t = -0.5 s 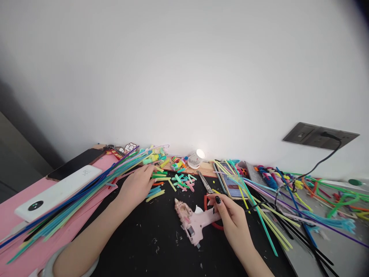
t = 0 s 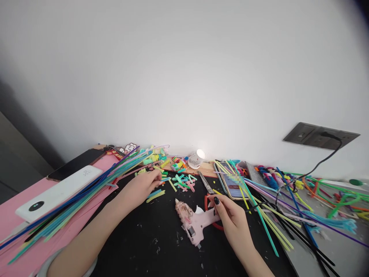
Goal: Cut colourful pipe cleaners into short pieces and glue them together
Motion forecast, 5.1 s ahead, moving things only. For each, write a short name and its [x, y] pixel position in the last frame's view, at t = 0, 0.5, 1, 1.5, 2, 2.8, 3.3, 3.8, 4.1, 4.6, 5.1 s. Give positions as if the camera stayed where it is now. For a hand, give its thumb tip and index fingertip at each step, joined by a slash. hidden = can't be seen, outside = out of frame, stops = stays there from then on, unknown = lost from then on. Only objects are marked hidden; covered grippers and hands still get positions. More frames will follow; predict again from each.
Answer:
short light blue pipe cleaner pieces: [155, 189] [197, 215] [199, 212] [200, 216] [199, 214] [204, 224] [203, 209] [201, 204] [202, 205] [203, 205] [196, 190]
left hand: [159, 182]/[159, 185] [193, 212]/[197, 215] [191, 209]/[192, 215] [194, 219]/[195, 222] [194, 215]/[195, 218] [197, 227]/[191, 230] [193, 216]/[191, 223] [195, 208]/[194, 219] [194, 208]/[193, 216] [192, 207]/[197, 214] [184, 193]/[189, 199]
right hand: [217, 201]/[209, 199] [204, 215]/[202, 219] [209, 212]/[207, 219] [210, 210]/[209, 219] [209, 210]/[209, 220] [211, 210]/[211, 220] [209, 212]/[209, 220] [209, 213]/[213, 224] [209, 212]/[213, 224] [214, 207]/[217, 219] [216, 210]/[209, 206]

